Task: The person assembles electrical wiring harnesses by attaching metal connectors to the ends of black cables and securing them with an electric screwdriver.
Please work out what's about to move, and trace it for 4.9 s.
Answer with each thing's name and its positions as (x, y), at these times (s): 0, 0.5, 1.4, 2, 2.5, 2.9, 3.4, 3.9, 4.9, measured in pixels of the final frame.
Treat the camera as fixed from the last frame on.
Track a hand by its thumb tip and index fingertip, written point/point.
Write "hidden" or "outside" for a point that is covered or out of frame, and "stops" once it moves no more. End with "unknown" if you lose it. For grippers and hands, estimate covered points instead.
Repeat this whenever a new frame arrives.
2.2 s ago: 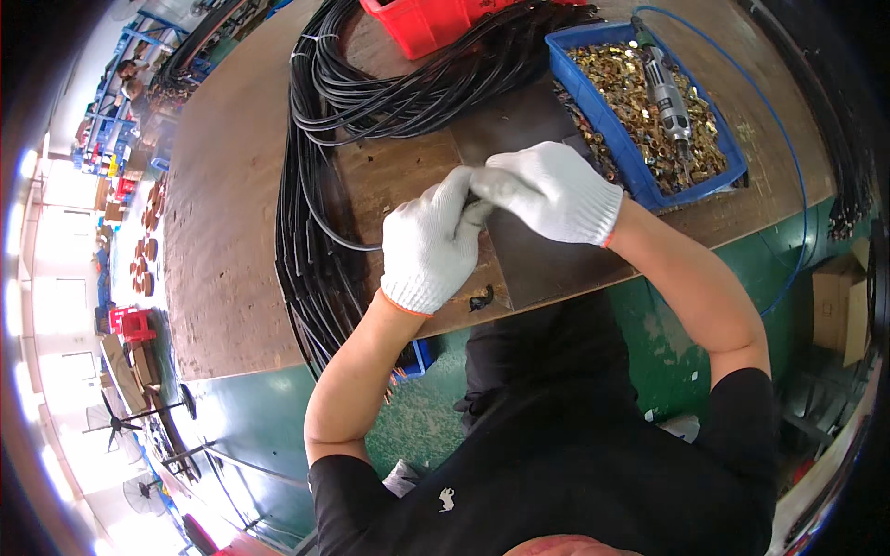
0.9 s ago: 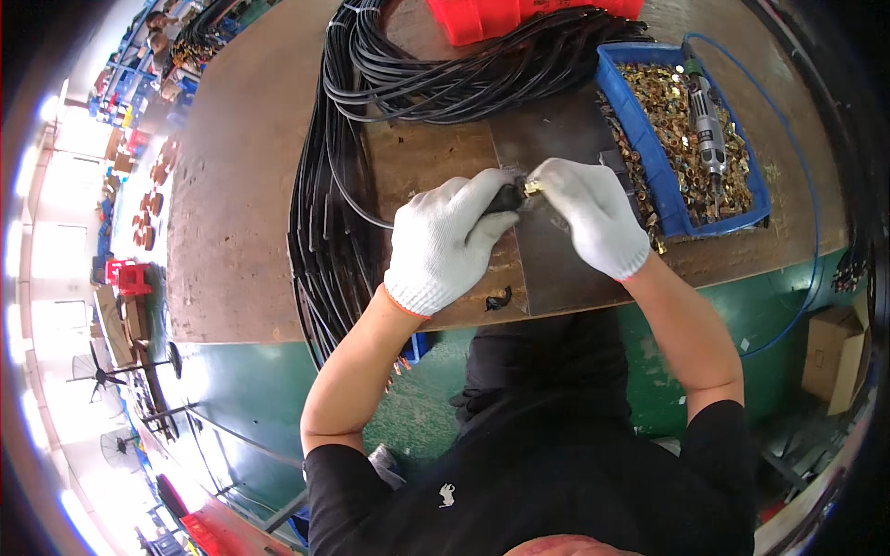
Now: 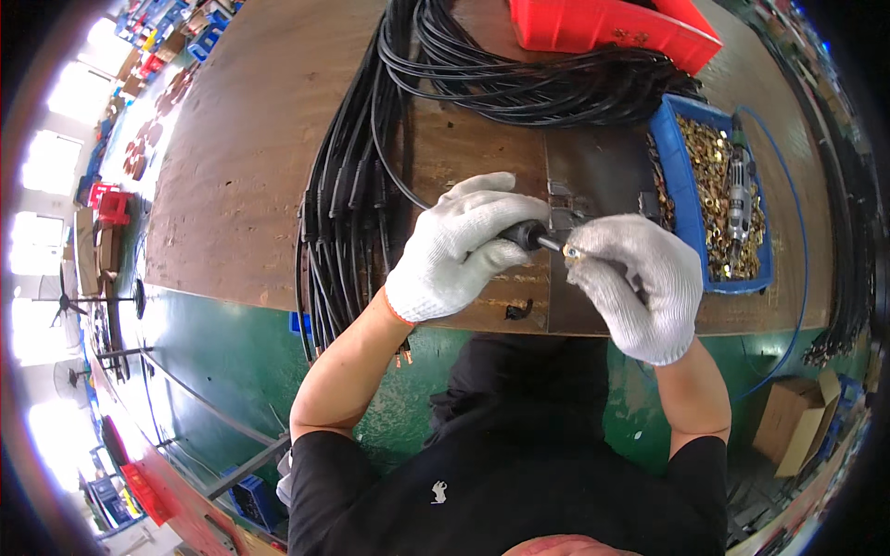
black cable with sleeve and brass terminal: (523, 235) (509, 231) (497, 234) (487, 229) (532, 244) (547, 249) (554, 122) (529, 95) (601, 209)
left hand: (538, 268)/(540, 211) (510, 245)/(508, 172) (503, 244)/(514, 206) (501, 243)/(503, 201) (525, 263)/(537, 216) (534, 264)/(544, 217) (539, 122)/(541, 139) (570, 83)/(578, 109) (544, 195)/(555, 210)
right hand: (578, 268)/(584, 245) (606, 258)/(608, 237) (538, 317)/(531, 300) (554, 276)/(568, 250) (571, 266)/(577, 244) (587, 252)/(590, 234) (598, 117)/(580, 124) (573, 92)/(544, 109) (598, 230)/(615, 199)

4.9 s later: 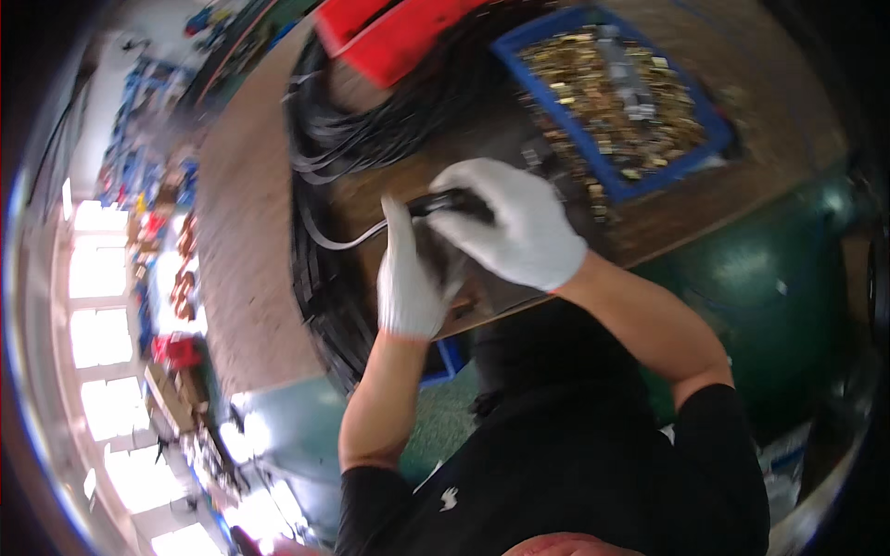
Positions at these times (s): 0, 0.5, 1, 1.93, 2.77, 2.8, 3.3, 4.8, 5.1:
black cable with sleeve and brass terminal: (442, 203) (430, 237) (419, 243) (393, 224) (419, 227) (418, 227) (402, 229) (239, 258) hidden
red-handled pliers: hidden hidden hidden (455, 208) (467, 214) (466, 214) (452, 229) (775, 131) (735, 105)
left hand: (417, 214)/(445, 216) (449, 247)/(450, 207) (455, 257)/(443, 216) (413, 231)/(402, 193) (431, 238)/(422, 196) (429, 237)/(421, 195) (411, 236)/(402, 201) (276, 241)/(258, 224) (449, 118)/(401, 78)
right hand: (451, 220)/(452, 186) (744, 97)/(762, 76) (734, 115)/(740, 93) (511, 208)/(490, 179) (520, 214)/(495, 187) (516, 219)/(492, 191) (481, 242)/(466, 212) (765, 111)/(785, 105) (731, 116)/(742, 101)

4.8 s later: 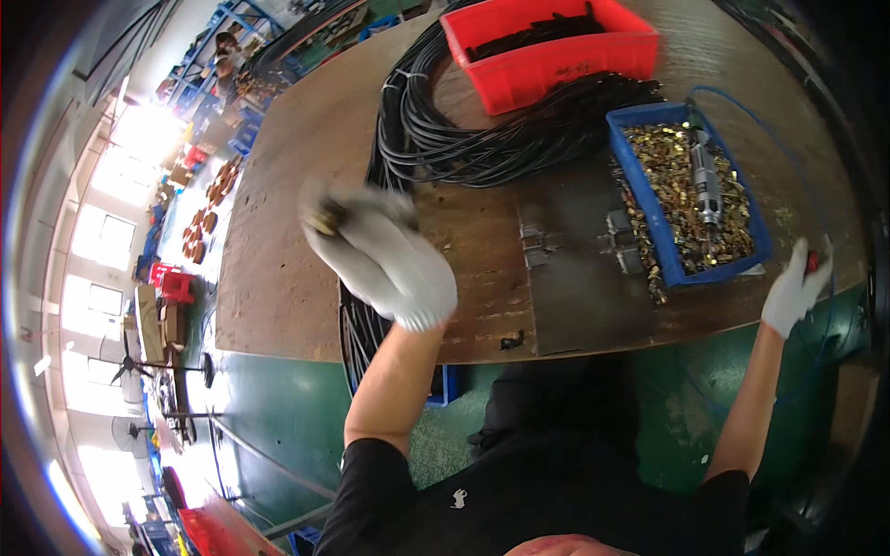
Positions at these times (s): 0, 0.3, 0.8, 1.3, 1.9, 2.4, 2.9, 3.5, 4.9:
black cable with rubber sleeve: hidden hidden hidden (405, 322) (482, 258) (515, 273) (520, 253) (522, 256) (422, 270)
red-handled pliers: (812, 260) (784, 228) hidden hidden hidden (773, 241) hidden hidden hidden
left hand: (383, 215)/(366, 191) (551, 164)/(522, 111) (445, 218)/(439, 193) (402, 318)/(415, 306) (461, 260)/(472, 246) (507, 283)/(510, 267) (522, 262)/(527, 250) (521, 264)/(526, 253) (517, 253)/(531, 231)
right hand: (809, 241)/(825, 238) (777, 237)/(791, 225) (801, 236)/(812, 225) (588, 307)/(580, 287) (548, 275)/(558, 247) (535, 281)/(548, 277) (688, 153)/(675, 136) (683, 206)/(682, 193) (580, 227)/(567, 216)

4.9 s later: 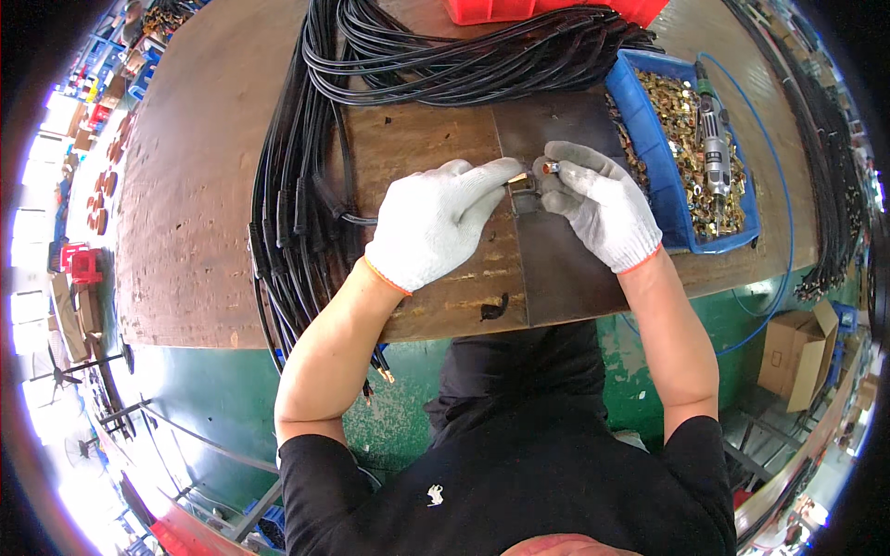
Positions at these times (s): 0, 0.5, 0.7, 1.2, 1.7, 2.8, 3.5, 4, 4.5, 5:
black cable with rubber sleeve: (362, 220) (361, 218) (361, 220) (362, 219) (361, 220) (378, 212) (369, 217) stops
silver power screwdriver: (715, 142) (715, 142) (715, 142) (715, 142) (715, 142) (724, 128) (697, 126) (601, 113) (571, 110) (560, 115)
small brass connector: (549, 167) (536, 167) (536, 169) (535, 171) (512, 181) (529, 179) (519, 183) stops
left hand: (495, 195)/(515, 167) (493, 193)/(516, 162) (495, 194)/(517, 164) (499, 195)/(518, 166) (494, 193)/(497, 179) stops
right hand: (572, 167)/(554, 152) (561, 165)/(541, 155) (559, 165)/(540, 155) (560, 169)/(545, 156) (533, 183)/(531, 166) (712, 133)/(734, 98) (745, 90)/(718, 57) (592, 98)/(570, 61) (541, 102)/(531, 74) (506, 125)/(517, 93)

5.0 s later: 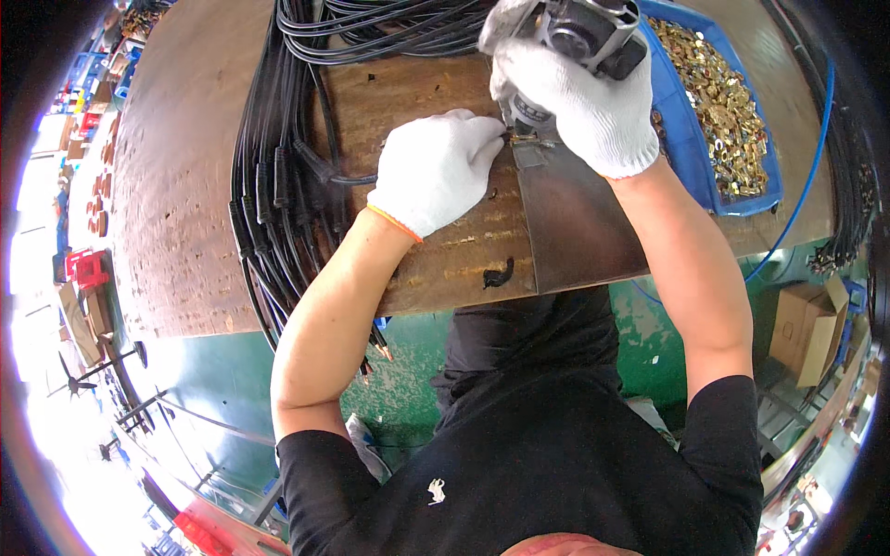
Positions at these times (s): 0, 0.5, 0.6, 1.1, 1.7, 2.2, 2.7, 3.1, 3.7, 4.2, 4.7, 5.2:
black cable with rubber sleeve: (356, 179) (359, 179) (356, 180) (356, 181) (348, 180) (341, 174) (350, 118) (363, 121) (369, 156) (368, 174) (406, 179) (472, 185)
silver power screwdriver: (563, 50) (608, 49) (701, 18) (736, 94) (735, 101) stops
small brass connector: (523, 138) (529, 132) (527, 131) (536, 130) (523, 119) (534, 125) (594, 49) (588, 86) (527, 220) (497, 167) (506, 174) (518, 185)
left hand: (502, 143)/(502, 133) (503, 142)/(503, 131) (501, 141)/(503, 126) (507, 144)/(510, 126) (505, 141)/(504, 119) (502, 151)/(502, 121) (353, 139)/(341, 89) (380, 139)/(369, 96) (401, 176)/(389, 122) (399, 191)/(371, 142) (418, 208)/(410, 149) (478, 215)/(469, 149)
right hand: (499, 65)/(510, 29) outside unknown

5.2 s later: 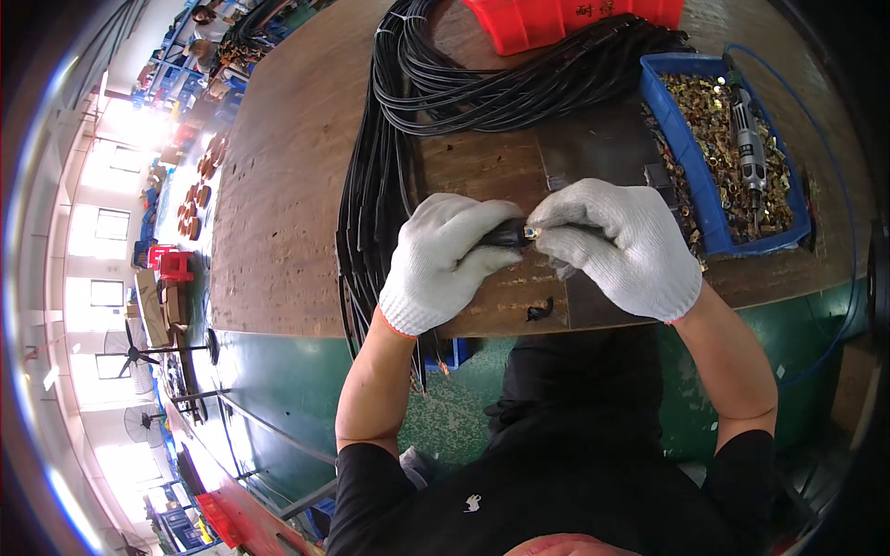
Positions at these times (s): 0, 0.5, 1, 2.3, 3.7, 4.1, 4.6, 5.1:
black cable with rubber sleeve: (506, 234) (529, 218) (546, 103) (491, 160) hidden hidden hidden hidden
black cable with rubber sleeve: hidden hidden hidden hidden (426, 260) (477, 241) (522, 276) (536, 271)
small brass connector: (531, 232) (550, 216) hidden hidden hidden hidden hidden hidden
left hand: (516, 257)/(509, 209) (520, 242)/(517, 200) (520, 125)/(527, 130) (422, 111)/(493, 121) (437, 285)/(422, 263) (487, 250)/(469, 224) (504, 291)/(509, 265) (534, 283)/(531, 266)
right hand: (548, 244)/(542, 224) (561, 219)/(555, 205) (576, 96)/(561, 113) (532, 159)/(519, 121) (560, 124)/(547, 112) (482, 335)/(523, 312) (549, 291)/(554, 275) (566, 276)/(576, 272)

